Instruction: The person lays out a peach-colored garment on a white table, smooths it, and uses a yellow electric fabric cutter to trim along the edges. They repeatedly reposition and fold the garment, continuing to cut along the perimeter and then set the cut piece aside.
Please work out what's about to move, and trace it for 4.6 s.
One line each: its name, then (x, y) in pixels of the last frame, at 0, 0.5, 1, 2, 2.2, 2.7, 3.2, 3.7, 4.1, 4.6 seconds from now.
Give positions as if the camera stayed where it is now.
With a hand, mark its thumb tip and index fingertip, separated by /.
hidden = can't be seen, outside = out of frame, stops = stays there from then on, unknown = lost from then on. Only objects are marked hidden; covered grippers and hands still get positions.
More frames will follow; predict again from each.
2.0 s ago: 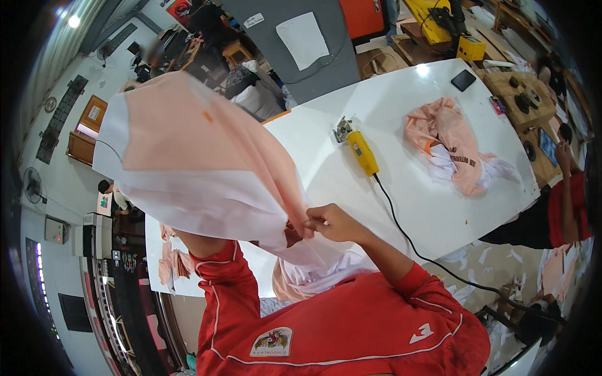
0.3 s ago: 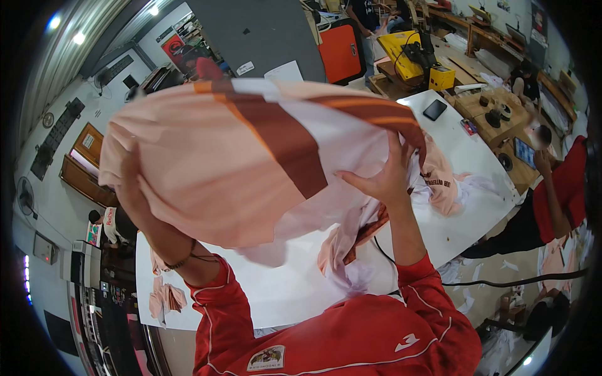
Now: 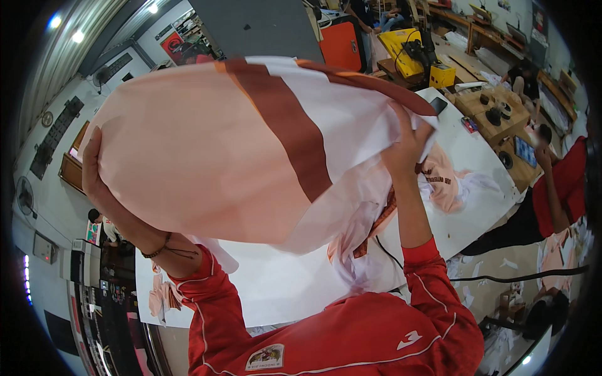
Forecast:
peach and white printed garment fabric: (259, 155) (266, 145) (279, 182) (239, 206) (199, 185) (231, 244) (238, 235) (219, 263) (231, 256) (190, 231)
left hand: (99, 138)/(112, 118) (161, 131)/(122, 125) (112, 165)/(109, 155) (87, 227)/(82, 225) (81, 240)/(76, 240) (129, 295)/(134, 294) (244, 270)/(256, 264) (161, 269)/(165, 256) (137, 243)/(141, 233) (93, 276)/(93, 265)
right hand: (381, 128)/(391, 100) (384, 56)/(370, 47) (376, 111)/(362, 87) (362, 76)/(358, 79) (315, 18)/(305, 20) (327, 237)/(321, 227) (274, 288)/(265, 279) (306, 316)/(306, 302) (319, 190)/(324, 184) (282, 166)/(292, 138)

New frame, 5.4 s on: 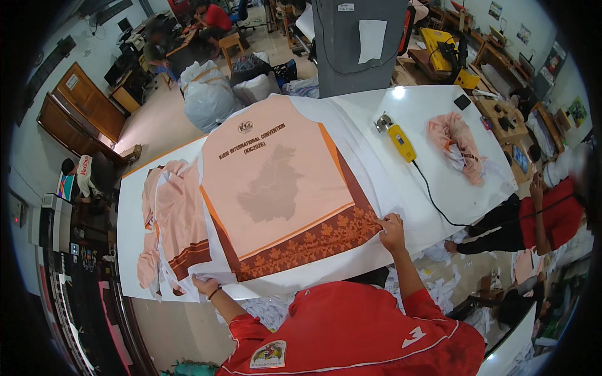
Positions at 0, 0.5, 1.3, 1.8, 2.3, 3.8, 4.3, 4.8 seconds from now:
peach and white printed garment fabric: (263, 193) (262, 197) (265, 201) (271, 210) stops
yellow electric fabric cutter: (399, 140) (399, 140) (399, 140) (399, 140) (399, 140) (391, 252) (383, 250) (363, 237)
left hand: (198, 269)/(197, 270) (209, 271)/(208, 273) (215, 286)/(202, 292) (294, 277)/(261, 259) (307, 269)/(273, 256) (306, 270)/(284, 251) (295, 274)/(276, 258) (295, 274)/(279, 259)
right hand: (383, 233)/(376, 220) (387, 236)/(382, 226) (396, 236)/(403, 220) (402, 246)/(415, 228) (403, 151)/(414, 144) (409, 298)/(420, 278) (402, 293)/(417, 277) (402, 284)/(415, 267)

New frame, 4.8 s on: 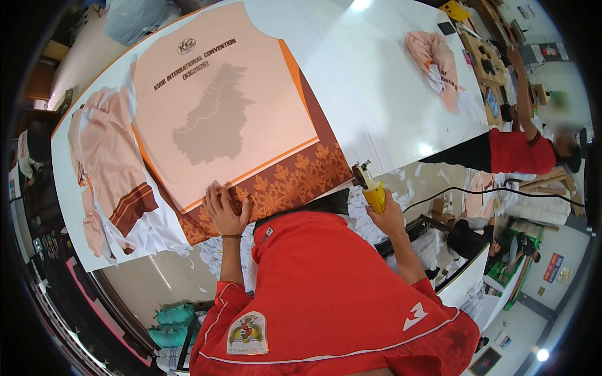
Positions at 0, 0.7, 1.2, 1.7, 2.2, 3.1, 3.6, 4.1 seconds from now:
peach and white printed garment fabric: (212, 127) (212, 127) (212, 127) (212, 127) (212, 127) (213, 142) (218, 144) (220, 142)
yellow electric fabric cutter: (373, 193) (356, 150) (339, 109) (317, 69) (301, 41) (362, 125) (368, 149) (360, 131)
left hand: (245, 200)/(225, 185) (244, 200)/(225, 186) (246, 200)/(227, 187) (245, 199)/(227, 187) (246, 200)/(228, 189) (282, 217)/(276, 208) (296, 181)/(290, 180) (300, 190)/(293, 193)
right hand: (368, 208)/(382, 189) (355, 167)/(368, 153) (340, 129)/(353, 115) (321, 89)/(335, 74) (304, 61)/(320, 46) (354, 140)/(363, 137) (363, 165)/(376, 154) (359, 149)/(369, 131)

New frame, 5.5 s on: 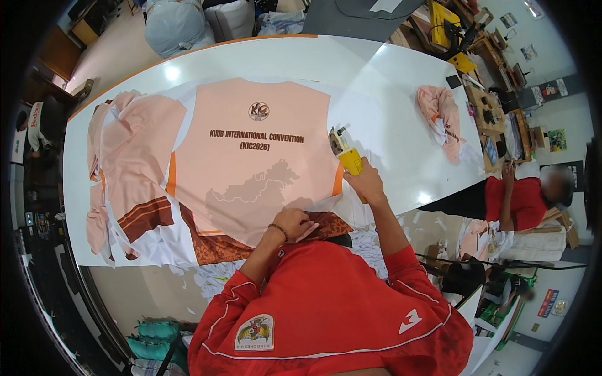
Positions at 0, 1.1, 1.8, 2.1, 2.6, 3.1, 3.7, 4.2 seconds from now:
peach and white printed garment fabric: (240, 174) (245, 179) (241, 187) (239, 192) (235, 190) (225, 189) stops
yellow electric fabric cutter: (349, 158) (348, 104) (385, 189) (389, 206) (384, 185) (375, 169) (360, 156) (336, 139)
left hand: (313, 224)/(305, 226) (312, 223)/(312, 223) (315, 235)/(315, 214) (296, 218)/(291, 208) (238, 172)/(202, 162) (287, 196)/(258, 172) stops
right hand: (346, 174)/(359, 166) (338, 111)/(353, 115) (378, 196)/(382, 194) (387, 218)/(394, 210) (386, 200)/(393, 185) (378, 184)/(384, 168) (366, 170)/(371, 155) (345, 154)/(350, 138)

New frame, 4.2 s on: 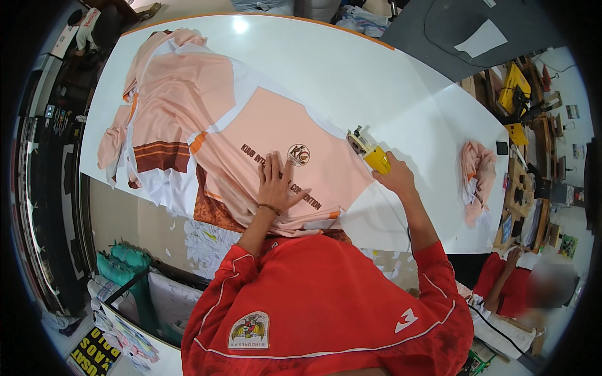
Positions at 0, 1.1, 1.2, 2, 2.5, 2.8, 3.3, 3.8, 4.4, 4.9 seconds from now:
yellow electric fabric cutter: (373, 156) (370, 144) (370, 143) (340, 125) (328, 113) (333, 110) (325, 103) (292, 86) (329, 99) (429, 160)
left hand: (308, 190)/(287, 158) (309, 193)/(289, 161) (309, 193)/(289, 161) (310, 190)/(289, 158) (310, 190)/(290, 159) (310, 190)/(290, 157) (310, 191)/(290, 159) (310, 190)/(291, 160) (308, 189)/(289, 158) (271, 149)/(252, 120)
right hand: (376, 173)/(386, 160) (378, 157)/(379, 139) (377, 157)/(378, 138) (345, 143)/(353, 122) (329, 131)/(343, 115) (338, 128)/(347, 111) (333, 120)/(339, 101) (304, 103)/(308, 83) (332, 115)/(339, 104) (426, 163)/(424, 169)

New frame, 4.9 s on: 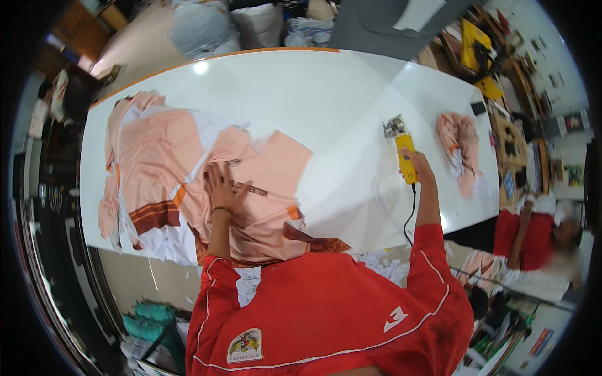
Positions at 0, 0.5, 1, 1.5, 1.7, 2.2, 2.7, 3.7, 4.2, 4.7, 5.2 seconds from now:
peach and white printed garment fabric: (226, 193) (220, 190) (219, 188) (220, 189) (237, 189) (222, 179) (227, 191) (244, 172) (256, 174) (258, 148) (258, 150)
yellow electric fabric cutter: (404, 147) (412, 136) (417, 145) (417, 145) (417, 145) (417, 145) (417, 145) hidden hidden hidden hidden
left hand: (250, 184)/(225, 162) (295, 215)/(289, 197) (266, 255)/(264, 240) (303, 198)/(306, 189) (326, 199)/(323, 183) (278, 233)/(281, 225) (285, 211)/(294, 192) (53, 135)/(54, 128) (80, 224)/(81, 212) (146, 222)/(136, 212) (214, 203)/(197, 194)
right hand: (401, 151)/(402, 157) (411, 144)/(421, 141) (371, 249)/(389, 239) (392, 238)/(402, 233) (393, 241)/(399, 234) (325, 251)/(317, 255) (393, 208)/(375, 185) (474, 57)/(465, 44) (485, 171)/(477, 149) (386, 184)/(385, 188) (375, 186)/(381, 187)

